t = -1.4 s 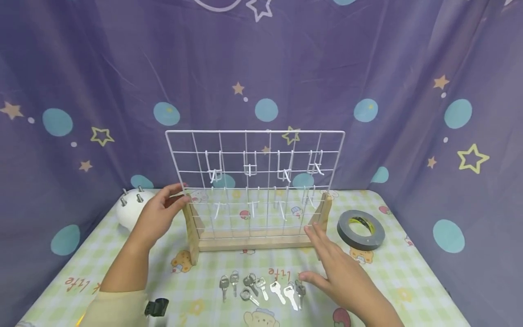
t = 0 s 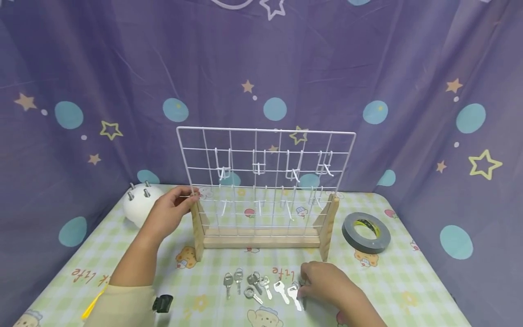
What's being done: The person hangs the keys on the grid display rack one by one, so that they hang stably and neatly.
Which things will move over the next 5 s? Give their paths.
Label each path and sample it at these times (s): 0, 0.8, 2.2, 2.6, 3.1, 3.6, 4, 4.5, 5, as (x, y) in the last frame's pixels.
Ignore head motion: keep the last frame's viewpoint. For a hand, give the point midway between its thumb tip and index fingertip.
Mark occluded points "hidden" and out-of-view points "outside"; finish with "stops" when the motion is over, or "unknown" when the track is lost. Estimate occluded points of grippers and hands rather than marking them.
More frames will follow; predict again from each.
silver key with ring: (303, 294) (305, 296) (302, 281) (300, 264) (317, 233) (323, 220) (321, 218) (317, 215) (315, 211)
right hand: (295, 290) (295, 287) (299, 276) (298, 258) (315, 225) (321, 211) (318, 209) (315, 206) (315, 204)

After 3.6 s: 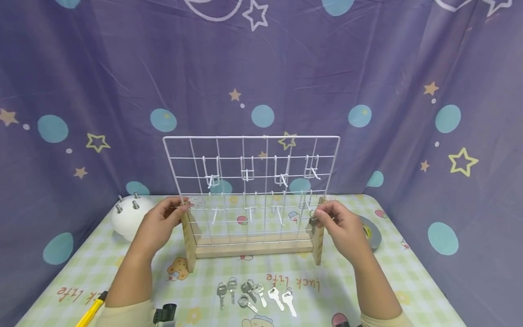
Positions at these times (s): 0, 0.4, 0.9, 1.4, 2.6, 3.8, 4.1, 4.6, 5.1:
silver key with ring: (313, 223) (311, 220) (306, 217) (304, 214) (301, 209) stops
silver key with ring: (288, 302) (288, 302) (288, 302) (288, 302) (288, 302) (287, 300) (287, 300) (286, 294) (281, 273)
right hand: (311, 213) (307, 212) (305, 209) (304, 207) (311, 217) (282, 294) (283, 294) (284, 287) (279, 267)

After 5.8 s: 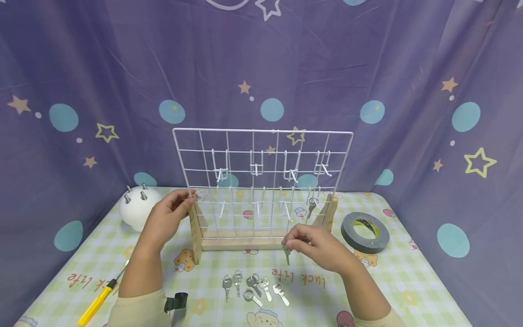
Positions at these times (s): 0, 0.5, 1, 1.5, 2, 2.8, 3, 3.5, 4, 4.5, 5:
silver key with ring: (286, 251) (293, 244) (293, 233) (289, 230) (282, 218) (281, 213) stops
right hand: (282, 245) (288, 233) (291, 222) (286, 220) (281, 211) (281, 207) (282, 209) (277, 252) (273, 280) (272, 286) (271, 286)

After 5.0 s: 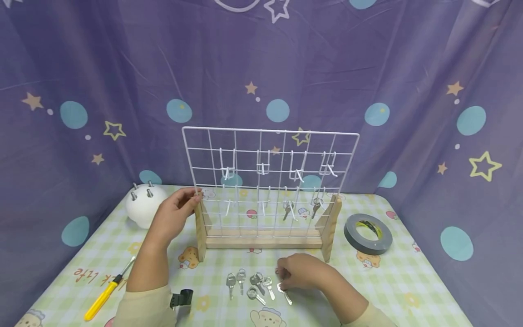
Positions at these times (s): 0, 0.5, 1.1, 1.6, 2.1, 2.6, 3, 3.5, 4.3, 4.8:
silver key with ring: (284, 292) (281, 284) (272, 268) (272, 263) (265, 244) (262, 229) (261, 225) (262, 217) (260, 213) (260, 210)
right hand: (274, 285) (274, 280) (269, 264) (268, 252) (264, 235) (260, 218) (259, 214) (259, 207) (258, 204) (257, 227)

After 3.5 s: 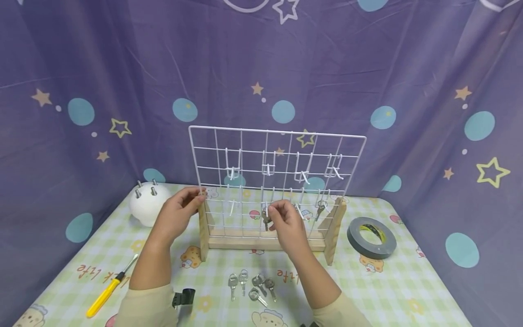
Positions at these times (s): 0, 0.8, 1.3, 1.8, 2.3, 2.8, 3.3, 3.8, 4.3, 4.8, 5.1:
silver key with ring: (270, 288) (270, 288) (270, 288) (270, 288) (271, 289) (271, 289) (271, 289) (266, 281) (258, 262) (244, 251) (238, 242)
right hand: (263, 207) (262, 205) (261, 227) (259, 263) (262, 283) (262, 285) (263, 284) (259, 272) (254, 255) (244, 243) (235, 233)

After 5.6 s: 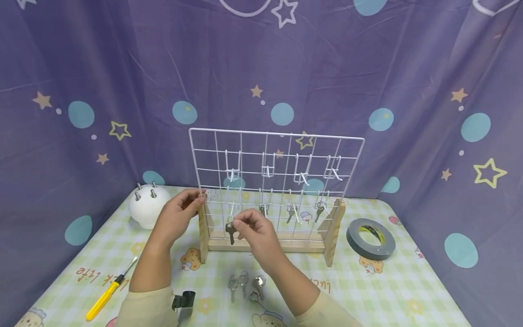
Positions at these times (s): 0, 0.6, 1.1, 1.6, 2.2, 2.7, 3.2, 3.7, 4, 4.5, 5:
silver key with ring: (230, 232) (231, 223) (232, 218) (233, 214) stops
silver key with ring: (257, 298) (257, 298) (257, 298) (257, 298) (257, 298) (257, 298) (255, 298) (256, 298) (255, 298) (255, 294) (251, 279)
right hand: (228, 223) (227, 214) (229, 209) (230, 209) (238, 237) (248, 283) (247, 299) (248, 298) (247, 295) (250, 289) (250, 273)

